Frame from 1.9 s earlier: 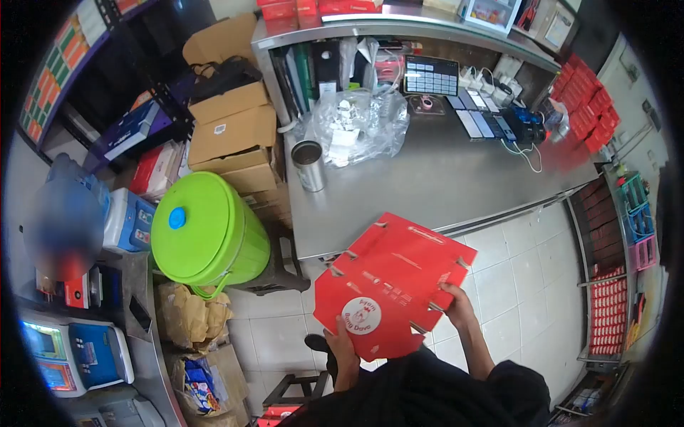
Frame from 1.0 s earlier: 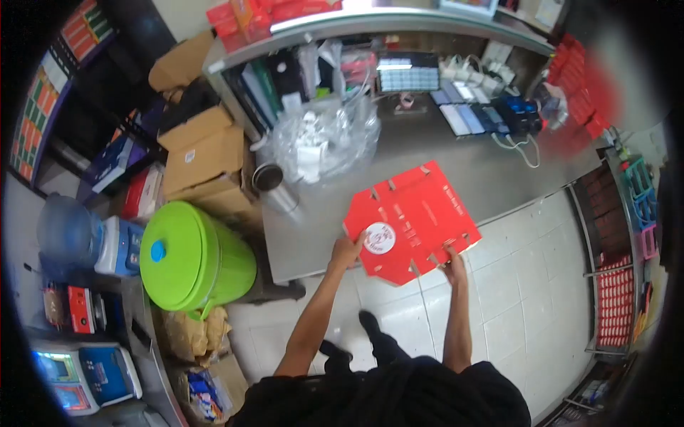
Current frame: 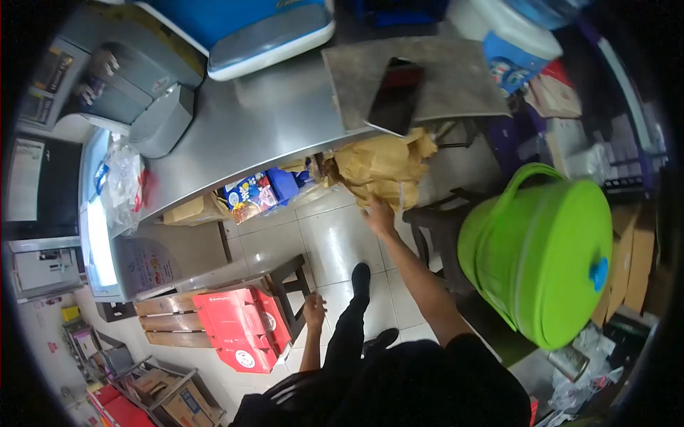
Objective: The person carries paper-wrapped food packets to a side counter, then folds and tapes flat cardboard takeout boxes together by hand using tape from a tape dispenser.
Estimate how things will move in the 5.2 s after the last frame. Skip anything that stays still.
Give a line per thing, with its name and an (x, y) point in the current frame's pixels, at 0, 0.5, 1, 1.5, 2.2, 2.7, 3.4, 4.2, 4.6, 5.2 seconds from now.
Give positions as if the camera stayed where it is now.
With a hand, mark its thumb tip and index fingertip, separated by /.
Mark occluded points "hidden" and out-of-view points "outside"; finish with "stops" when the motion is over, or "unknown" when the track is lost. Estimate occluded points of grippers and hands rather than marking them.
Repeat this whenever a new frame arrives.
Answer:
brown paper and plastic wrapping bundle: (383, 168) (380, 175) (339, 370) outside outside outside outside outside outside outside
left hand: (319, 295)/(319, 298) (309, 297)/(311, 299) (299, 348)/(307, 326) outside outside outside outside outside outside outside
right hand: (362, 212)/(370, 202) (390, 181)/(387, 186) (369, 353)/(374, 350) outside outside outside outside outside outside outside

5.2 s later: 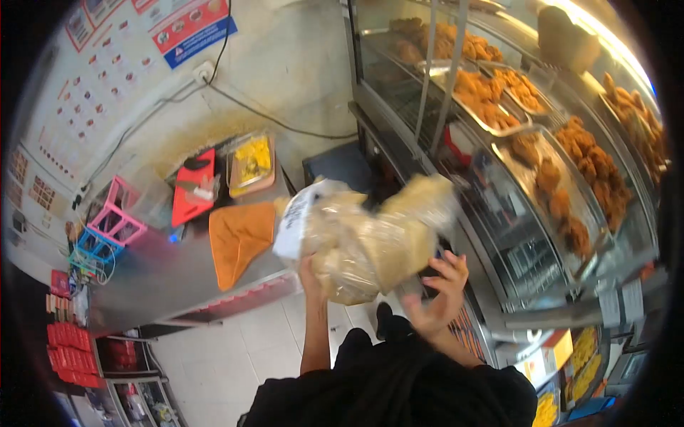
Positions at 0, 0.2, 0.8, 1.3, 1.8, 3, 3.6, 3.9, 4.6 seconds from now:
brown paper and plastic wrapping bundle: (361, 237) (296, 210) (354, 180) (345, 183) (334, 167) hidden hidden hidden hidden
left hand: (309, 256)/(318, 249) (278, 216)/(287, 212) (313, 171)/(308, 173) (294, 179)/(296, 184) (339, 174)/(331, 171) (268, 283)/(266, 286) outside outside outside
right hand: (387, 294)/(425, 250) (346, 250)/(344, 189) (361, 183)/(360, 190) (354, 175)/(358, 180) (338, 156)/(343, 152) (296, 255)/(295, 249) (278, 342)/(281, 332) (244, 400)/(251, 392) outside

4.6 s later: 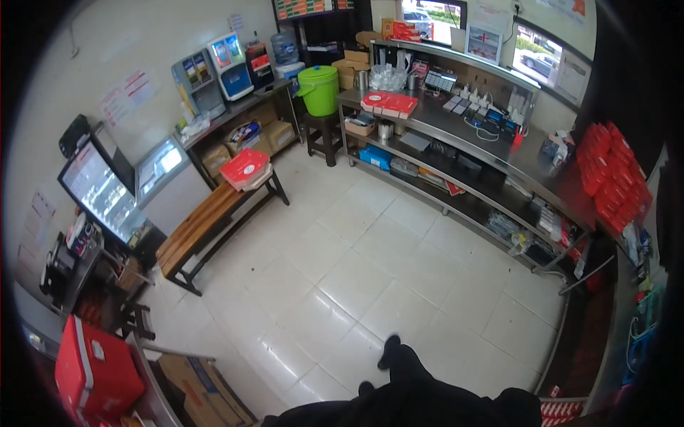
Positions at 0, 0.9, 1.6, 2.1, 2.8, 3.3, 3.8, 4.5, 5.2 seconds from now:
stack of flat red takeout boxes: (389, 104) (389, 104) (390, 108) (390, 97) (401, 84) (401, 92) (402, 105) (408, 123) (412, 112)
left hand: (302, 380)/(305, 383) (337, 156)/(336, 160) (370, 98)/(364, 102) (375, 84)/(373, 86) (382, 73)/(380, 72) (381, 75)/(378, 77) (396, 82)/(393, 87) (415, 97)/(415, 102) (416, 92)/(415, 96)
right hand: (437, 390)/(440, 395) (403, 144)/(404, 145) (406, 101)/(416, 106) (409, 93)/(414, 95) (412, 81)/(421, 80) (415, 89)/(423, 88) (420, 95)/(422, 101) (414, 117)/(413, 124) (515, 138)/(524, 140)

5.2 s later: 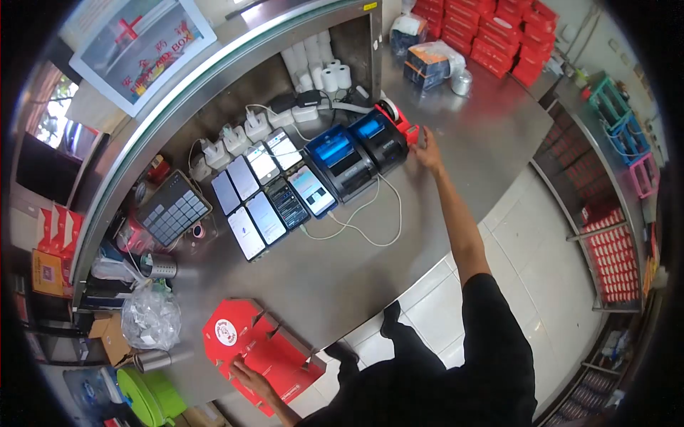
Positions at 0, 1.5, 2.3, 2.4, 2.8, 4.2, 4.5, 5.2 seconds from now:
stack of flat red takeout boxes: (263, 352) (259, 354) (259, 354) (259, 354) (259, 354) (273, 369) (291, 396) (250, 364)
red tape dispenser: (398, 122) (316, 317) (320, 313) stops
left hand: (236, 363)/(239, 357) (324, 355)/(337, 346) (334, 349)/(333, 348) (326, 380)/(322, 380) (285, 398)/(277, 397) (232, 406)/(225, 401) (236, 413)/(255, 399) (291, 402)/(293, 391)
right hand: (409, 143)/(424, 127) (330, 328)/(334, 322) (372, 369)/(376, 367) (366, 389)/(368, 387) (319, 407)/(320, 405) (314, 394)/(310, 387) (322, 390)/(325, 385) (339, 334)/(342, 325)

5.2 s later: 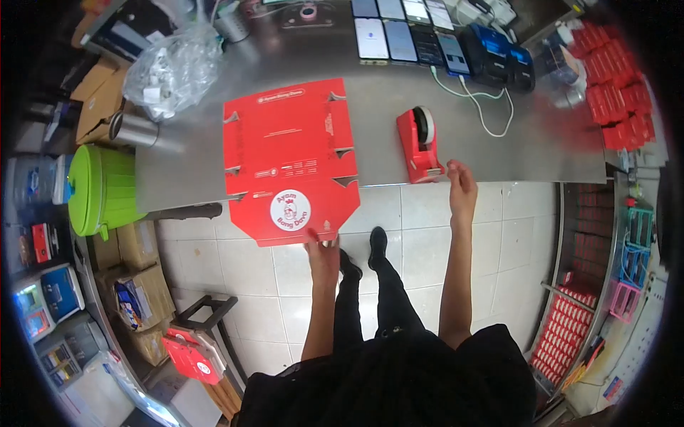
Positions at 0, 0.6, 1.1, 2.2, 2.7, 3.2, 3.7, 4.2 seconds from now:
stack of flat red takeout boxes: (291, 160) (295, 158) (295, 158) (281, 170) (271, 173) (144, 312) (200, 129) (259, 119)
left hand: (312, 236)/(317, 224) (437, 181)/(428, 180) (407, 209)/(406, 205) (278, 225)/(261, 202) (284, 228)/(284, 223) (183, 319)/(159, 300) (194, 224)/(174, 180) (281, 206)/(271, 184)
right hand: (451, 166)/(450, 162) (444, 228)/(444, 227) (414, 253)/(415, 250) (304, 218)/(311, 203) (361, 236)/(361, 234) (318, 130)/(280, 158) (344, 42)/(280, 65) (324, 69)/(317, 76)

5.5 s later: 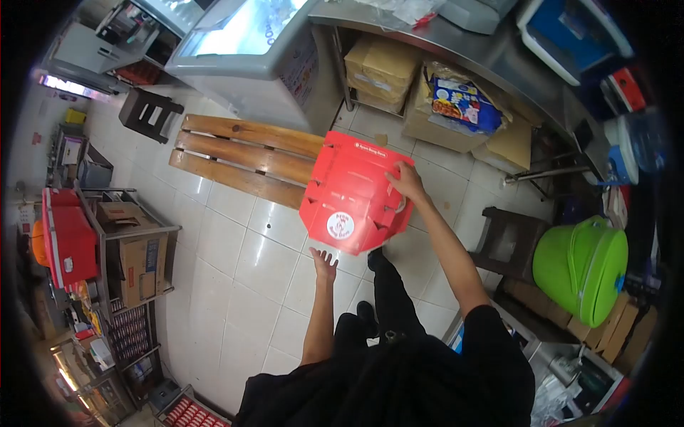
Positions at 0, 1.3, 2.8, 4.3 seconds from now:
stack of flat red takeout boxes: (356, 193) (406, 301) (456, 410) (451, 400)
left hand: (310, 247)/(317, 251) (338, 365)/(332, 331) (490, 411)/(525, 395) (431, 386)/(423, 369)
right hand: (386, 175)/(396, 166) (491, 307)/(484, 289) outside outside

